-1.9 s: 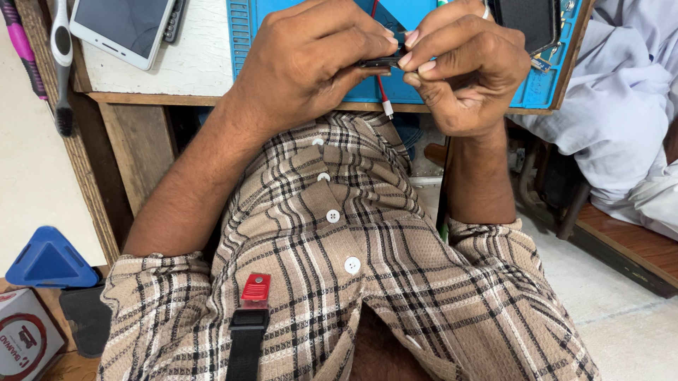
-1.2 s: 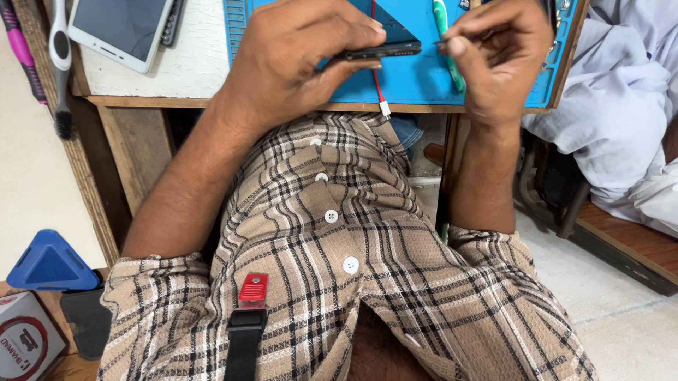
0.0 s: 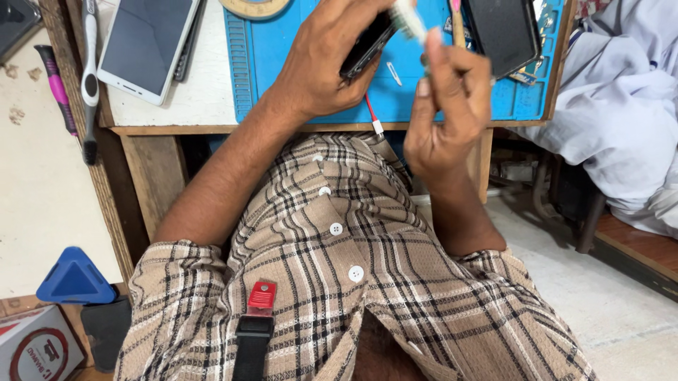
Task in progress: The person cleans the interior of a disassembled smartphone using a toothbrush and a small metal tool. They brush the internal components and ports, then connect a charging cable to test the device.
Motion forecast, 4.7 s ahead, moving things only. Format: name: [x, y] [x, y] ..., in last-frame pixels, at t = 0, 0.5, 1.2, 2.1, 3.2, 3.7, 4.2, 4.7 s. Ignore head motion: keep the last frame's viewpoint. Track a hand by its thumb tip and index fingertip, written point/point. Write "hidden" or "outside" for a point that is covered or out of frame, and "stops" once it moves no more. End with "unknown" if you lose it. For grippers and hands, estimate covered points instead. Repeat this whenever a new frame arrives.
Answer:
black smartphone body with screen: [368, 44] [372, 43] [365, 38] [359, 35] [352, 34] [358, 44] [388, 85] [390, 87]
dark gray phone rear housing: [371, 50] [375, 50] [368, 49] [367, 37] [375, 35] [377, 45] [409, 84] [416, 72]
green and white toothbrush: [427, 48] [393, 64] [394, 68] [420, 85] [394, 105] [425, 95] [463, 47] [470, 96]
left hand: [376, 49]/[388, 2] [397, 51]/[407, 2] [381, 48]/outside [377, 58]/outside [348, 80]/outside [354, 100]/[350, 4] [383, 118]/[398, 32] [388, 128]/[395, 41]
right hand: [424, 68]/[431, 31] [395, 82]/[395, 57] [397, 84]/[396, 52] [371, 85]/[380, 25] [375, 78]/[381, 22] [387, 82]/[391, 29] [429, 59]/[413, 40] [446, 85]/[428, 74]

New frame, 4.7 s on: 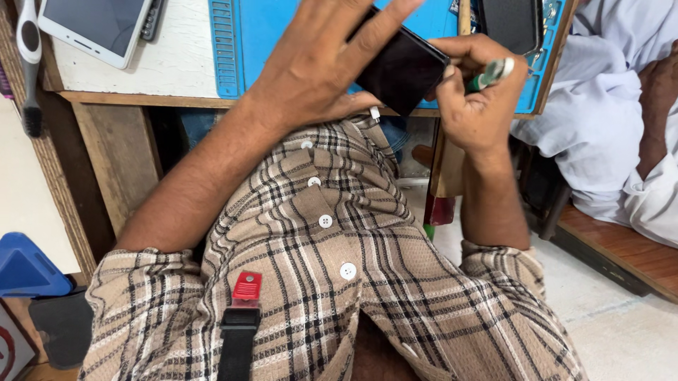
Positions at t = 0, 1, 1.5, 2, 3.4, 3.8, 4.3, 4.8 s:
black smartphone body with screen: [394, 64] [400, 63] [391, 50] hidden [371, 48] [373, 46] [361, 45] [369, 41]
dark gray phone rear housing: [426, 49] [443, 57] [436, 60] [449, 21] outside stops
green and white toothbrush: [483, 79] [497, 59] [500, 45] [547, 26] [403, 80] [407, 73] [394, 87] [411, 73]
left hand: [389, 109]/[411, 9] [381, 100]/[431, 29] [374, 94]/[402, 6] unknown
right hand: [453, 65]/[436, 52] [458, 44]/[442, 36] [472, 36]/[450, 22] outside/[516, 5] [392, 87]/[413, 51] [390, 76]/[404, 48] [394, 75]/[402, 42] [394, 69]/[407, 31]

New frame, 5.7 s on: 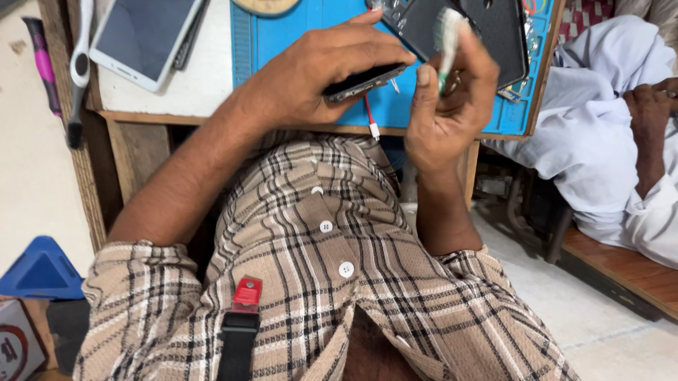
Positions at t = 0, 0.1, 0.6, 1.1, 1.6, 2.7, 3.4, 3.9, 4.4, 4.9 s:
black smartphone body with screen: [364, 81] [365, 84] [362, 87] [358, 82] [361, 76] [365, 67] [371, 71] [369, 67] [370, 67] [365, 64]
green and white toothbrush: [444, 72] [437, 98] [431, 102] [427, 102] [436, 94] [386, 103] [388, 102] [381, 99] [393, 101] [385, 94]
left hand: [374, 93]/[406, 59] [377, 98]/[407, 65] [369, 102]/[403, 68] [375, 100]/[397, 65] [367, 90]/[401, 59] [375, 77]/[402, 36] [366, 83]/[399, 39] [374, 74]/[395, 36] [373, 78]/[393, 38] [368, 83]/[400, 31]
right hand: [414, 70]/[435, 41] [406, 80]/[425, 55] [393, 89]/[405, 72] [392, 84]/[402, 68] [469, 75]/[426, 59] [381, 104]/[393, 71] [390, 108]/[392, 77] [385, 105]/[386, 74] [392, 101]/[402, 77] [386, 100]/[391, 75]

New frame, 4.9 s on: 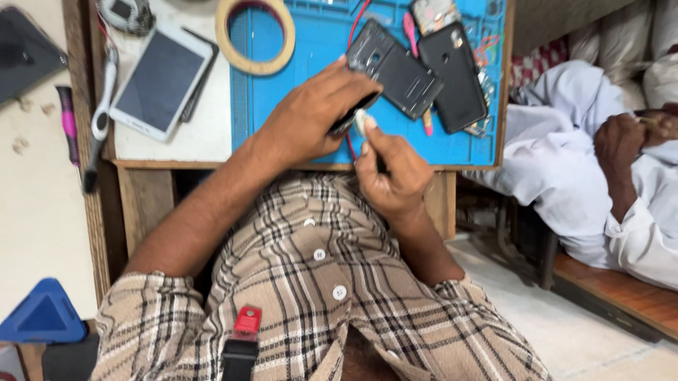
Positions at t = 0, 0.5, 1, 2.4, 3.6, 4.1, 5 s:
black smartphone body with screen: [351, 114] [348, 121] [348, 123] [347, 118] [348, 136] [324, 127] [314, 125]
green and white toothbrush: [368, 138] [366, 148] [369, 143] [362, 150] [389, 146] [393, 130] [401, 100]
left hand: [354, 130]/[377, 88] [351, 136]/[375, 93] [351, 136]/[374, 92] [359, 124]/[372, 93] [363, 154]/[385, 122] [330, 138]/[353, 111] [326, 135]/[329, 120]
right hand: [370, 143]/[371, 122] [366, 148]/[366, 125] [362, 148]/[364, 125] [368, 149]/[372, 127] [368, 136]/[380, 109] unknown

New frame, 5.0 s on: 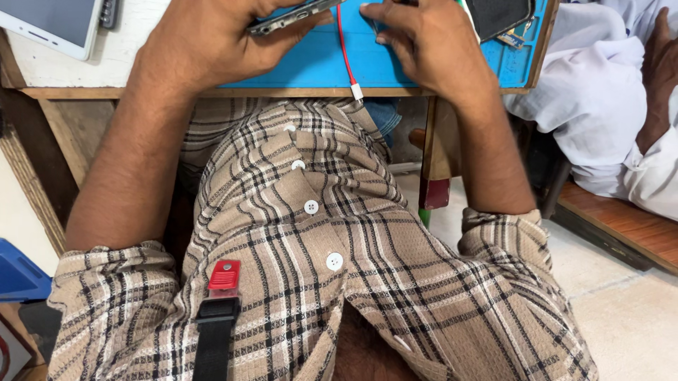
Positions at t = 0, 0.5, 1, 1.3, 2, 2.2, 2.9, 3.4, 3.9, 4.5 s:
black smartphone body with screen: [293, 13] [296, 19] [308, 17] [313, 14] [323, 37] [320, 39] [319, 35] [320, 34] stops
small metal blade: [374, 23] [376, 25] [367, 29] [358, 33] [308, 54] hidden hidden [189, 60] [216, 49] hidden
left hand: [312, 30]/[315, 5] [311, 38]/[315, 12] [316, 43]/[309, 16] [323, 39]/outside [338, 47]/[363, 13] [345, 54]/[361, 14] [331, 35]/[360, 11] [355, 48]/[348, 26] [338, 35]/[347, 22] [340, 40]/[356, 19]
right hand: [383, 36]/[371, 15] [390, 41]/[386, 18] [403, 11]/[406, 7] [384, 39]/[385, 45] [404, 49]/[435, 23] [360, 50]/[384, 38] [333, 48]/[353, 51] [352, 46]/[381, 36] [364, 44]/[398, 28] [334, 39]/[360, 47]

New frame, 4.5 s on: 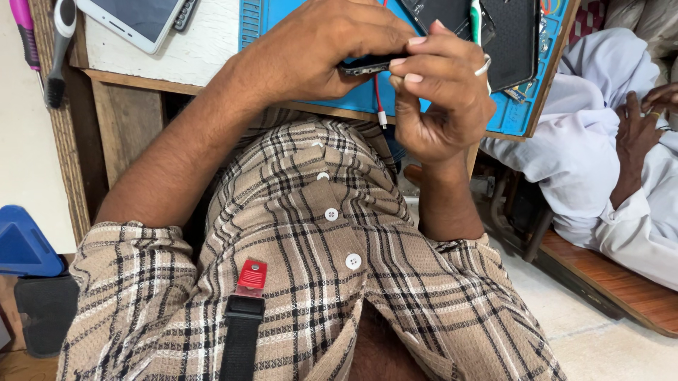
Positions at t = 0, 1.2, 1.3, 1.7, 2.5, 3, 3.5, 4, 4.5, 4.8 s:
small metal blade: [387, 68] [392, 68] [392, 67] [387, 68] [387, 68] [390, 67] [388, 68] [382, 68] [398, 62] [401, 62]
left hand: [381, 72]/[400, 58] [388, 82]/[394, 56] [387, 78]/[398, 52] [390, 87]/[401, 53] [390, 74]/[415, 48] [386, 75]/[419, 45] [381, 78]/[413, 49] [394, 82]/[418, 44] [391, 73]/[418, 46] [393, 71]/[423, 41]
right hand: [389, 71]/[412, 80] [405, 72]/[432, 71] [404, 71]/[432, 70] [392, 75]/[417, 76] [389, 65]/[402, 71] [398, 60]/[404, 72] [396, 60]/[403, 77] [387, 62]/[396, 74] [405, 66]/[414, 63] [410, 71]/[425, 67]

